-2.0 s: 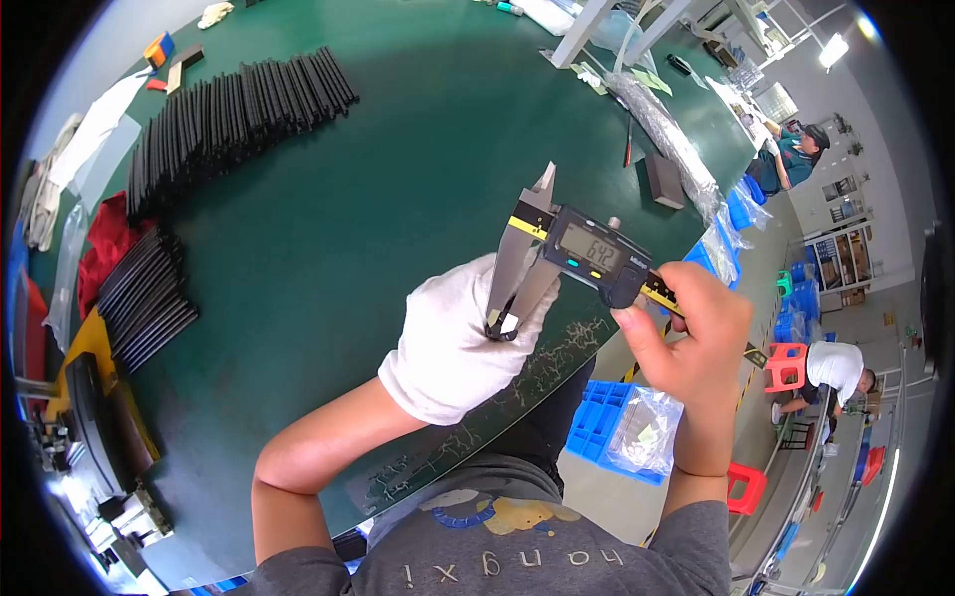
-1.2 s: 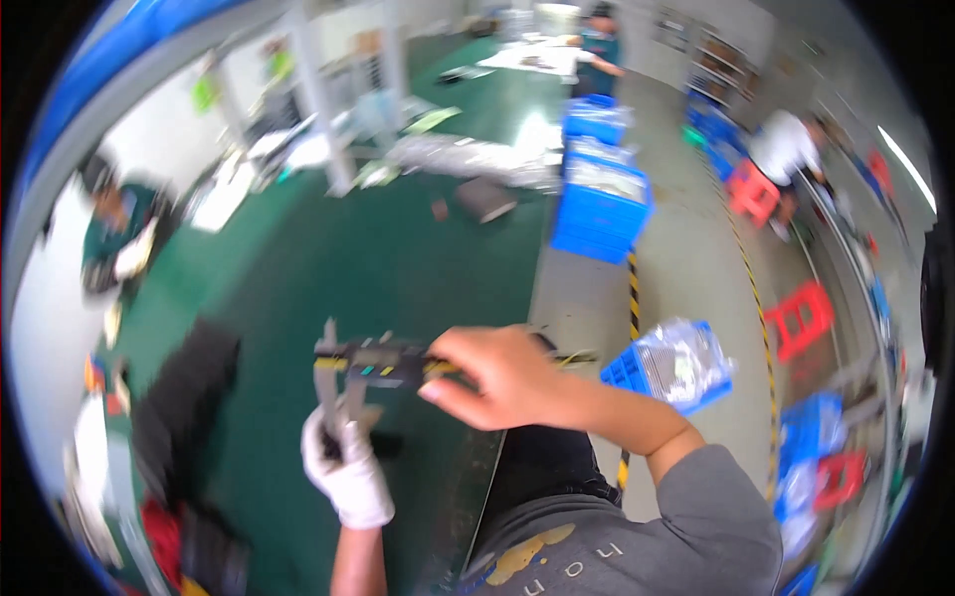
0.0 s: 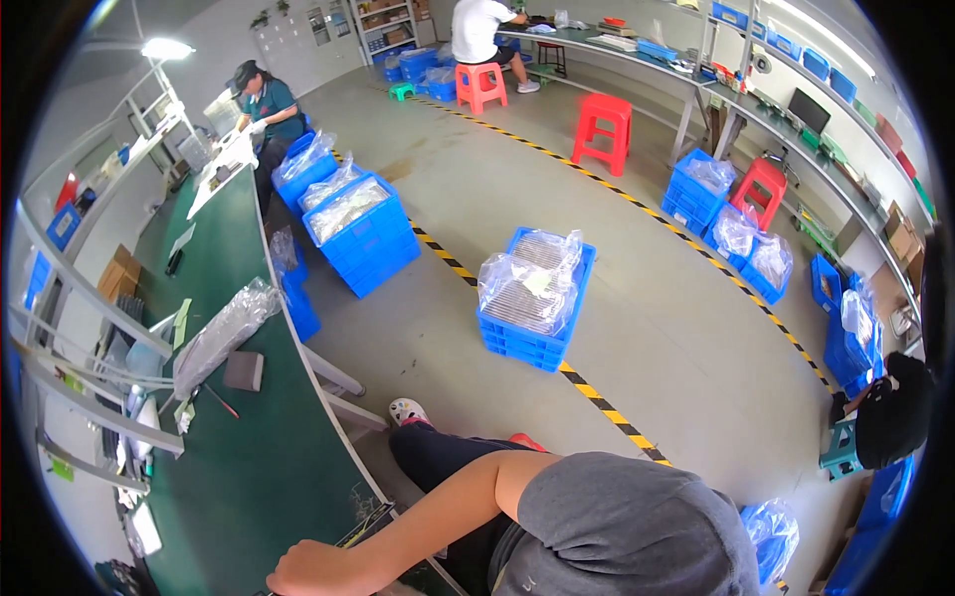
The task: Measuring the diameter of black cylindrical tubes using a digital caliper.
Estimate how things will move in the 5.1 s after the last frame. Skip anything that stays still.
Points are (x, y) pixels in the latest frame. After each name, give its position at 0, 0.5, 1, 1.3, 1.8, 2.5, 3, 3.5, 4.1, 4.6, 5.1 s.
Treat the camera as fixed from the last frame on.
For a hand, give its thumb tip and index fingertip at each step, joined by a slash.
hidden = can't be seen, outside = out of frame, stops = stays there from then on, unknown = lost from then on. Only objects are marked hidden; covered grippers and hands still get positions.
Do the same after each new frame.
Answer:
digital caliper: (355, 533) (267, 585) (291, 504) (289, 502) (295, 506) (294, 517) (291, 516) (294, 523) (294, 522) (293, 531) (292, 520)
bundle of black tubes: (329, 562) (328, 563) outside (349, 595) outside outside (351, 592) outside (345, 593) stops
left hand: (356, 592)/(370, 584) (352, 570)/(307, 565) (336, 577)/(322, 576) (344, 569)/(327, 566) (344, 578)/(331, 565) (358, 581)/(325, 567) (338, 570)/(321, 556) (336, 571)/(316, 563) stops
right hand: outside/(296, 593) outside/(280, 559) (327, 512)/(297, 487) (325, 511)/(300, 484) (329, 513)/(302, 486) (324, 514)/(301, 488) (326, 518)/(297, 499) (331, 522)/(305, 495) (333, 528)/(308, 503) (329, 536)/(316, 505) (330, 525)/(310, 498)

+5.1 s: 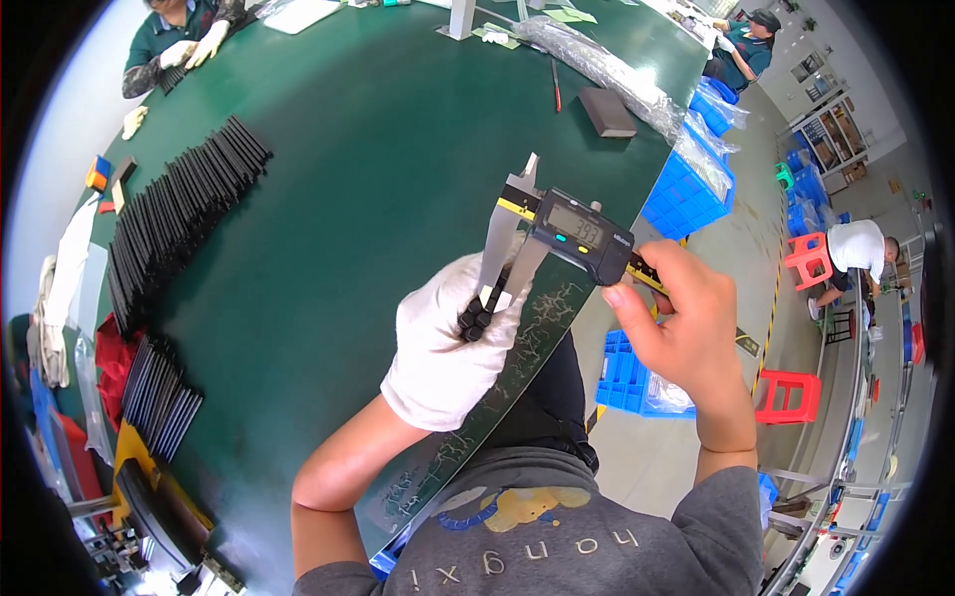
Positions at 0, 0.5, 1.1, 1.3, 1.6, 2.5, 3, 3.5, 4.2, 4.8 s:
digital caliper: (580, 235) (567, 240) (582, 240) (581, 239) (574, 237) (587, 237) (566, 238) (574, 234) (618, 236) (588, 253)
bundle of black tubes: (476, 317) (465, 323) (492, 323) (497, 327) (501, 327) (492, 320) (502, 326) (496, 322) (495, 332) (482, 335)
left hand: (513, 296)/(519, 265) (508, 291)/(509, 265) (538, 326)/(558, 294) (541, 332)/(563, 298) (538, 342)/(564, 310) (539, 319)/(553, 283) (540, 343)/(559, 307) (533, 328)/(559, 289) (521, 312)/(535, 271) (508, 319)/(521, 273)
right hand: (604, 293)/(637, 268) (597, 296)/(638, 277) (612, 290)/(640, 257) (607, 285)/(637, 254) (599, 281)/(633, 251) (615, 288)/(638, 253) (596, 280)/(629, 251) (601, 288)/(623, 251) (628, 283)/(649, 245) (603, 304)/(635, 274)

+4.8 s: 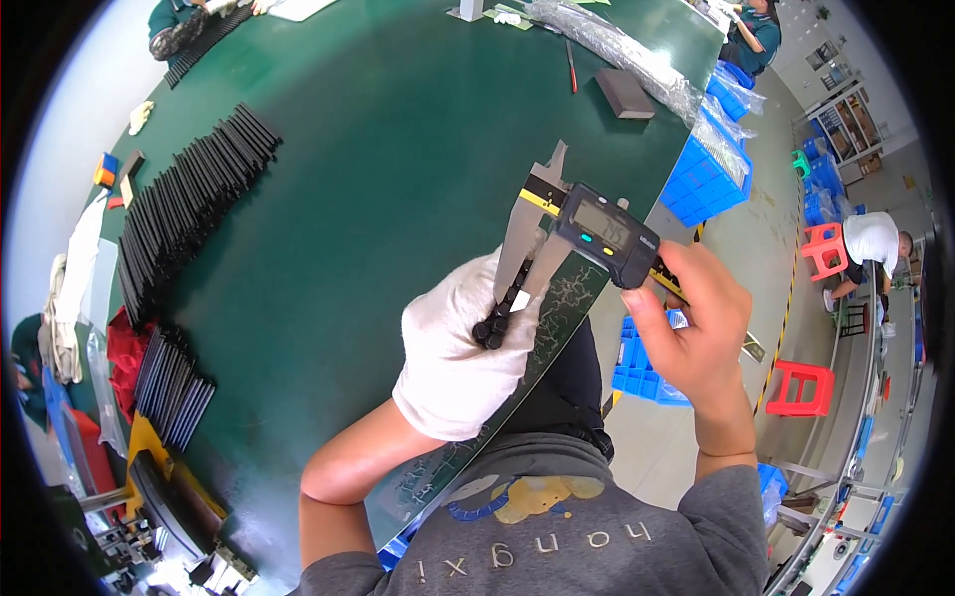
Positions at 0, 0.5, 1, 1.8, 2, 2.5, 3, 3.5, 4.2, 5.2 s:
digital caliper: (606, 235) (586, 238) (600, 237) (587, 242) (613, 236) (593, 230) (564, 233) (578, 220) (572, 216) (573, 230)
bundle of black tubes: (497, 319) (482, 323) (491, 315) (485, 323) (497, 315) (525, 324) (519, 328) (516, 320) (519, 308) (529, 314)
left hand: (524, 303)/(537, 256) (515, 287)/(520, 253) (520, 286)/(521, 245) (523, 289)/(526, 259) (545, 308)/(550, 273) (559, 350)/(581, 310) (550, 356)/(578, 320) (553, 342)/(580, 309) (566, 328)/(584, 293) (560, 339)/(585, 305)
right hand: (622, 288)/(654, 258) (606, 293)/(647, 269) (613, 298)/(647, 261) (612, 299)/(651, 273) (635, 292)/(662, 259) (621, 273)/(646, 234) (602, 274)/(634, 239) (606, 274)/(633, 235) (602, 266)/(634, 244) (610, 274)/(644, 237)

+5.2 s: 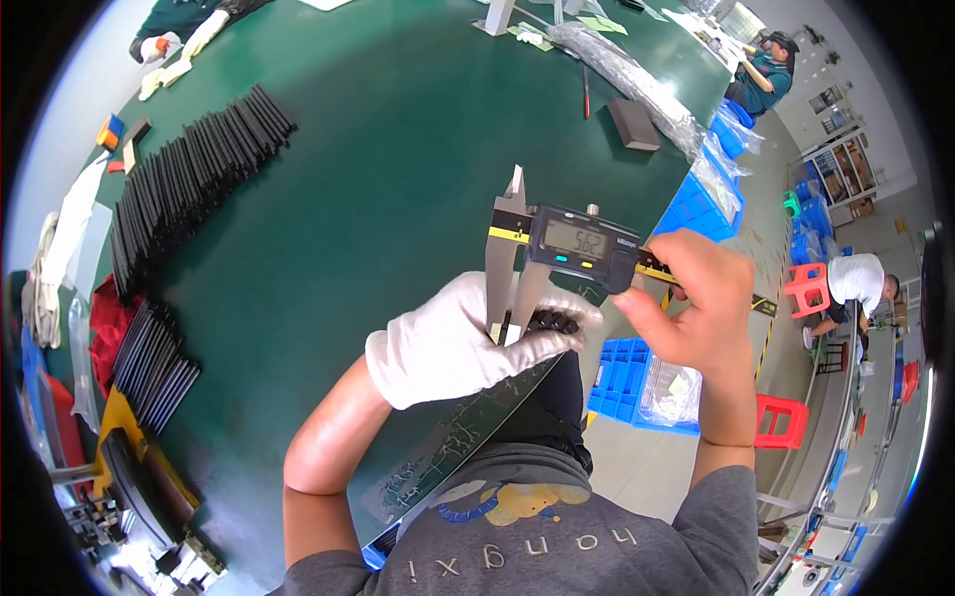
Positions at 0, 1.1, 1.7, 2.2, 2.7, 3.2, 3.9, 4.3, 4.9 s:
digital caliper: (582, 247) (601, 320) (451, 295) (637, 242) (590, 258) (615, 282) (638, 246) (616, 228) (605, 230)
bundle of black tubes: (534, 323) (475, 292) (414, 362) (520, 286) (452, 250) (459, 273) (502, 308) (507, 316) (508, 318)
left hand: (563, 348)/(587, 319) (429, 211)/(434, 225) (433, 317)/(439, 321) (539, 290)/(542, 268) (487, 250)/(489, 246) (496, 267)/(499, 255) (530, 302)/(542, 278) (527, 321)/(553, 309) (531, 337)/(565, 313)
right hand: (612, 292)/(647, 260) (547, 353)/(588, 285) (484, 315)/(504, 291) (619, 276)/(643, 258) (610, 293)/(635, 251) (634, 310)/(678, 295) (634, 300)/(674, 268) (635, 273)/(658, 238) (628, 269)/(662, 241)

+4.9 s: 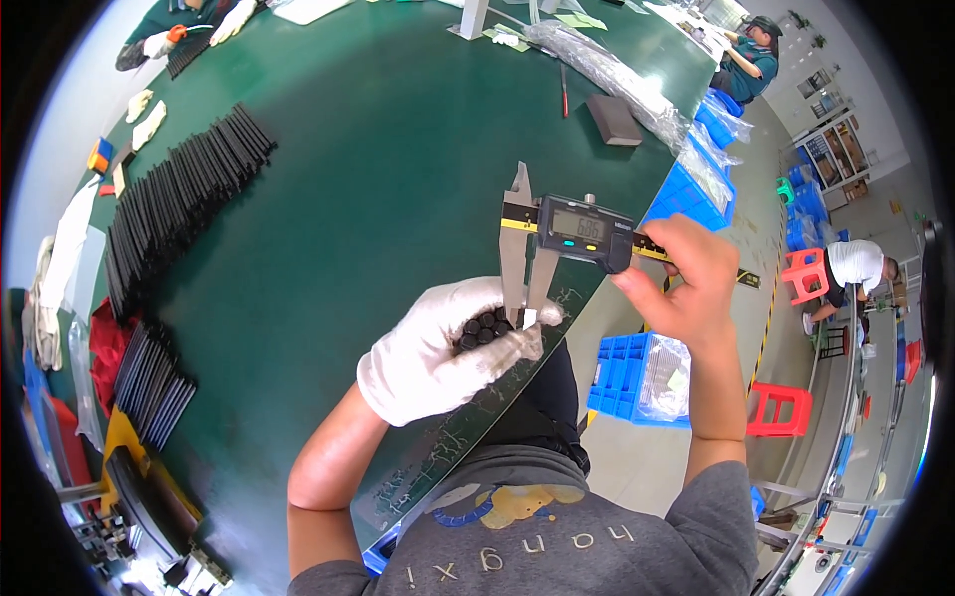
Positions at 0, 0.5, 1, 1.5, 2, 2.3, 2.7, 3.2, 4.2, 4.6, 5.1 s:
digital caliper: (583, 232) (591, 220) (579, 225) (582, 226) (569, 237) (578, 228) (564, 229) (556, 237) (564, 238) (559, 233) (550, 237)
bundle of black tubes: (485, 328) (490, 322) (491, 329) (482, 322) (478, 327) (481, 328) (492, 335) stops
left hand: (509, 346)/(543, 320) (514, 334)/(543, 307) (520, 343)/(555, 309) (513, 335)/(544, 301) (510, 339)/(542, 300) (511, 341)/(545, 300) (516, 355)/(550, 322) (518, 365)/(552, 333) (518, 364)/(550, 328) (520, 360)/(555, 325) (524, 357)/(550, 322)
right hand: (609, 272)/(643, 241) (610, 266)/(636, 233) (602, 265)/(638, 236) (609, 272)/(635, 237) (600, 276)/(638, 251) (605, 275)/(631, 240) (596, 266)/(624, 234) (596, 273)/(626, 238) (598, 277)/(624, 240) (590, 273)/(622, 236) (587, 275)/(627, 246)

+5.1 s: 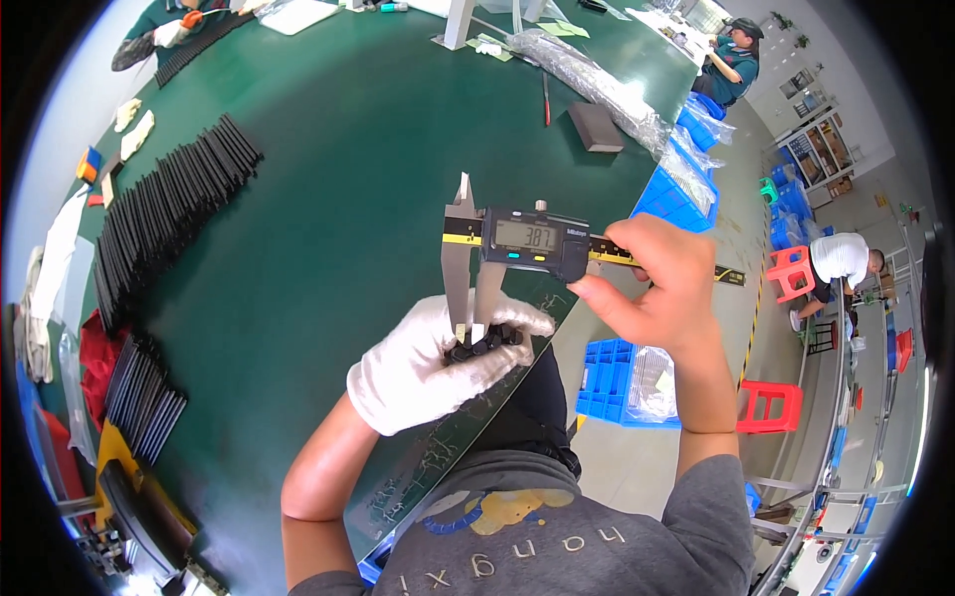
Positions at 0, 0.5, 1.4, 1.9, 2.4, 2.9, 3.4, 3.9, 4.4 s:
digital caliper: (534, 243) (537, 243) (500, 256) (556, 195) (546, 215) (550, 228) (552, 220) (552, 194) (553, 191)
bundle of black tubes: (482, 343) (489, 345) (494, 357) (380, 261) (226, 164) (231, 150) (240, 139) stops
left hand: (511, 362)/(536, 328) (512, 377)/(536, 346) (514, 383)/(530, 359) (401, 227)/(407, 248) (218, 156)/(212, 165) (240, 154)/(221, 153) (269, 137)/(244, 130) (306, 163)/(284, 144) (173, 429)/(154, 396)
right hand: (572, 280)/(610, 250) (577, 279)/(596, 237) (555, 273)/(574, 228) (568, 218)/(578, 224) (556, 235)/(569, 235) (558, 251)/(573, 243) (558, 242)/(572, 238) (559, 217)/(572, 216) (562, 214)/(574, 213)

